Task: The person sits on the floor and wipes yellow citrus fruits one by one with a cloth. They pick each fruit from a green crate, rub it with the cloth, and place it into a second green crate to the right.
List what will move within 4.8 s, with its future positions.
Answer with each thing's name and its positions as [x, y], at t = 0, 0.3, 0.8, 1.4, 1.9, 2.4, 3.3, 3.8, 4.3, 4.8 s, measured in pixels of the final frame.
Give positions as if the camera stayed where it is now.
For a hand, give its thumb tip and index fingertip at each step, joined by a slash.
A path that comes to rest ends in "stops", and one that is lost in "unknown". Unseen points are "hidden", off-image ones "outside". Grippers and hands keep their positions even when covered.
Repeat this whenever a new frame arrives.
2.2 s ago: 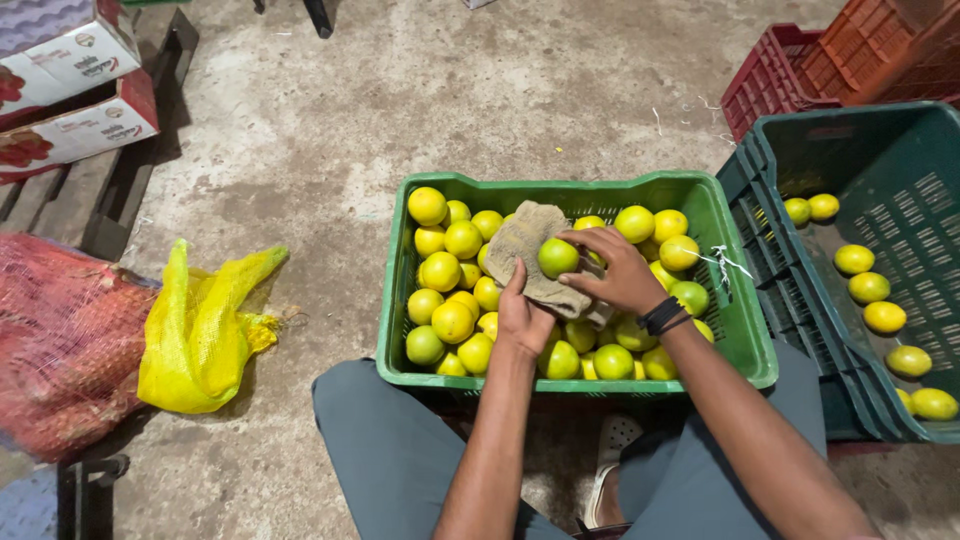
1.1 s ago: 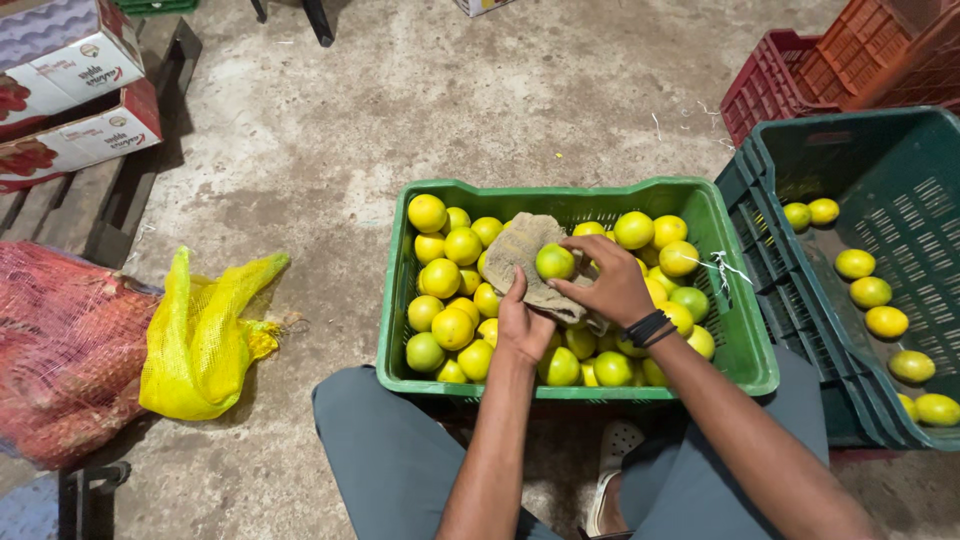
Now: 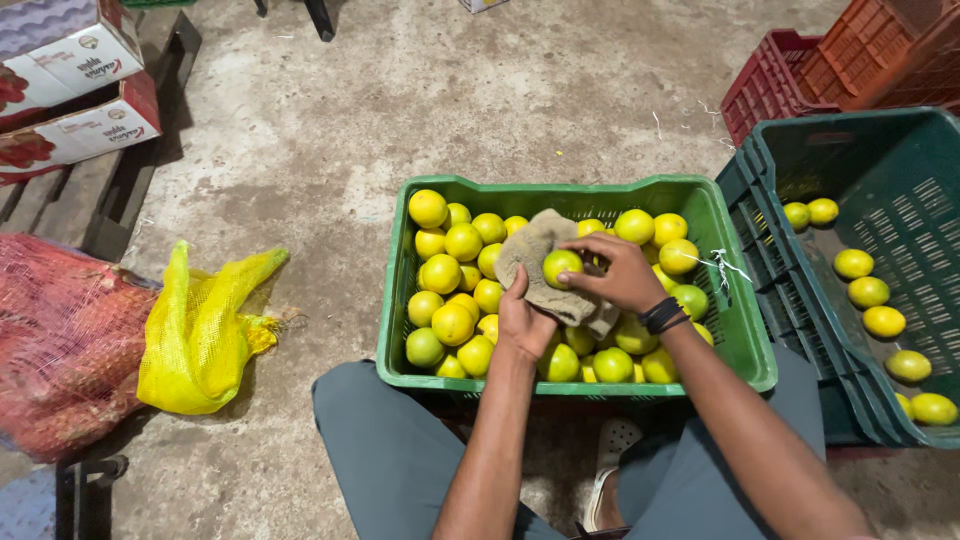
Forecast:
green-yellow citrus fruit: [562, 268] [559, 262] [569, 276] [618, 220] [561, 254] [558, 254] [566, 274] [573, 256] [584, 250] [572, 256]
right hand: [564, 281]/[564, 247] [563, 277]/[563, 237] [585, 267]/[566, 245] [630, 228]/[628, 197] [573, 272]/[578, 239] [560, 275]/[567, 232] [568, 301]/[556, 259] [567, 277]/[574, 232] [570, 266]/[599, 227] [570, 282]/[572, 234]

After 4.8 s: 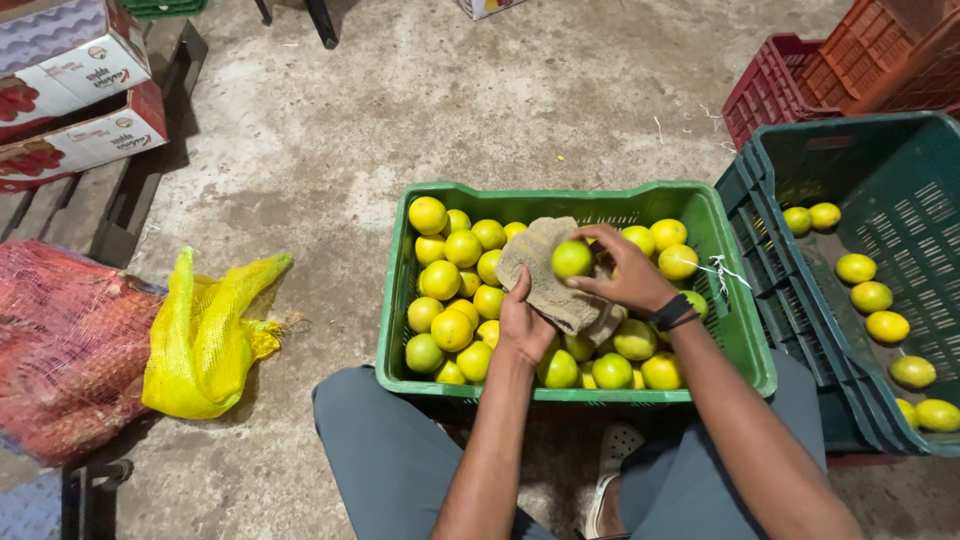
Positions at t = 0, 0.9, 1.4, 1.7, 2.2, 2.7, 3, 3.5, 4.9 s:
beige wiping cloth: [545, 276] [552, 271] [549, 277] [543, 277] [548, 282] [542, 279] [550, 284] [567, 275] [524, 262]
green-yellow citrus fruit: [571, 260] [588, 245] [578, 247] [570, 273] [574, 273] [562, 280] [570, 253] [650, 213] hidden
yellow citrus fruit: [636, 241] [636, 241] [636, 241] [636, 241] [636, 241] [636, 241] [636, 241] [636, 241] [552, 263]
right hand: [570, 286]/[572, 238] [567, 264]/[596, 221] [568, 265]/[581, 226] [562, 298]/[559, 250] [566, 294]/[564, 249] [562, 298]/[553, 256] [568, 275]/[573, 234] [640, 236]/[647, 197] [559, 287]/[554, 241]

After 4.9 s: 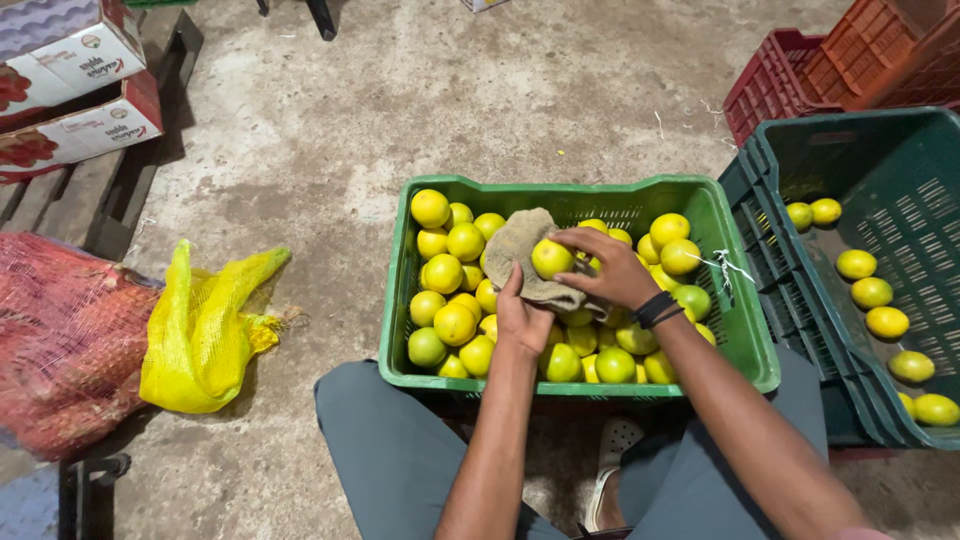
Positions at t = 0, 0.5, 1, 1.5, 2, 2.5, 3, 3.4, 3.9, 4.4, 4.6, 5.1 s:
beige wiping cloth: [523, 256] [532, 257] [533, 260] [535, 260] [537, 264] [540, 268] [548, 265] [559, 277] [552, 271] [548, 262] stops
yellow citrus fruit: [552, 258] [566, 246] [566, 245] [563, 258] [565, 251] [567, 267] [580, 281] [584, 246] [579, 244] [582, 255] [577, 258] [576, 248]
left hand: [514, 261]/[534, 244] [516, 263]/[543, 245] [516, 265]/[541, 247] [516, 264]/[543, 248] [519, 264]/[543, 248] [526, 264]/[551, 248] [530, 264]/[557, 249] [533, 263]/[562, 252] [530, 262]/[558, 250] stops
right hand: [559, 282]/[554, 235] [570, 257]/[570, 226] [565, 272]/[571, 226] [564, 260]/[571, 228] [565, 259]/[576, 218] [569, 275]/[564, 232] [566, 281]/[550, 249] [577, 251]/[591, 220] [565, 271]/[589, 219] [574, 281]/[576, 233] [571, 286]/[573, 235] [563, 280]/[571, 227]

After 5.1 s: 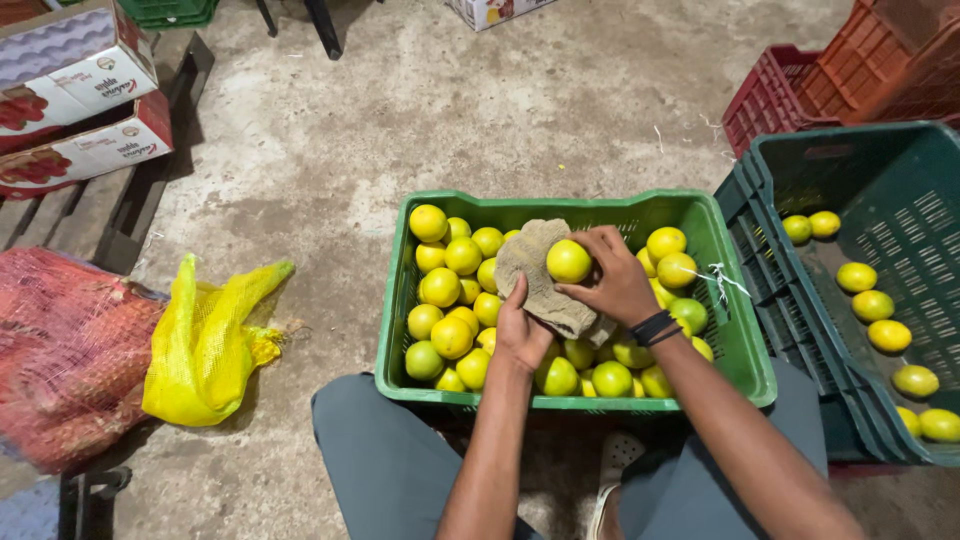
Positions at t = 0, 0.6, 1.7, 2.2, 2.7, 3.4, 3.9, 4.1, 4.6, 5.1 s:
yellow citrus fruit: [569, 261] [564, 286] [575, 263] [570, 258] [583, 255] [577, 268] [564, 276] [570, 260] [566, 259] [570, 271]
right hand: [557, 292]/[564, 240] [562, 297]/[553, 258] [576, 288]/[576, 245] [567, 287]/[574, 241] [562, 278]/[592, 234] [574, 276]/[586, 241] [566, 300]/[561, 253] [569, 287]/[574, 241] [575, 289]/[556, 240] [560, 291]/[565, 249]

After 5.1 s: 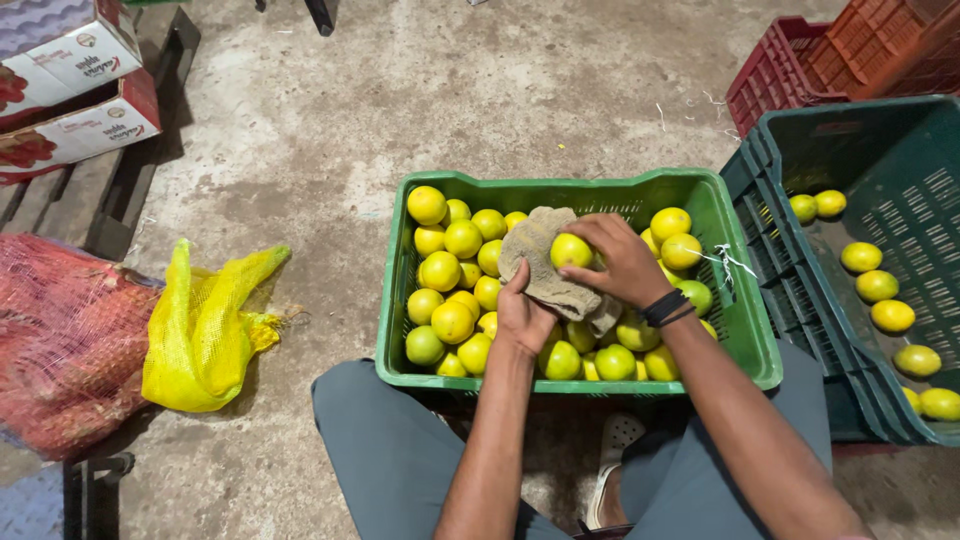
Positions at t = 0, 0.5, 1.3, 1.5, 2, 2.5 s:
right hand: [561, 273]/[566, 230] [569, 279]/[572, 229] [575, 286]/[564, 243] [577, 268]/[580, 217] [579, 264]/[580, 216] [578, 259]/[600, 207]

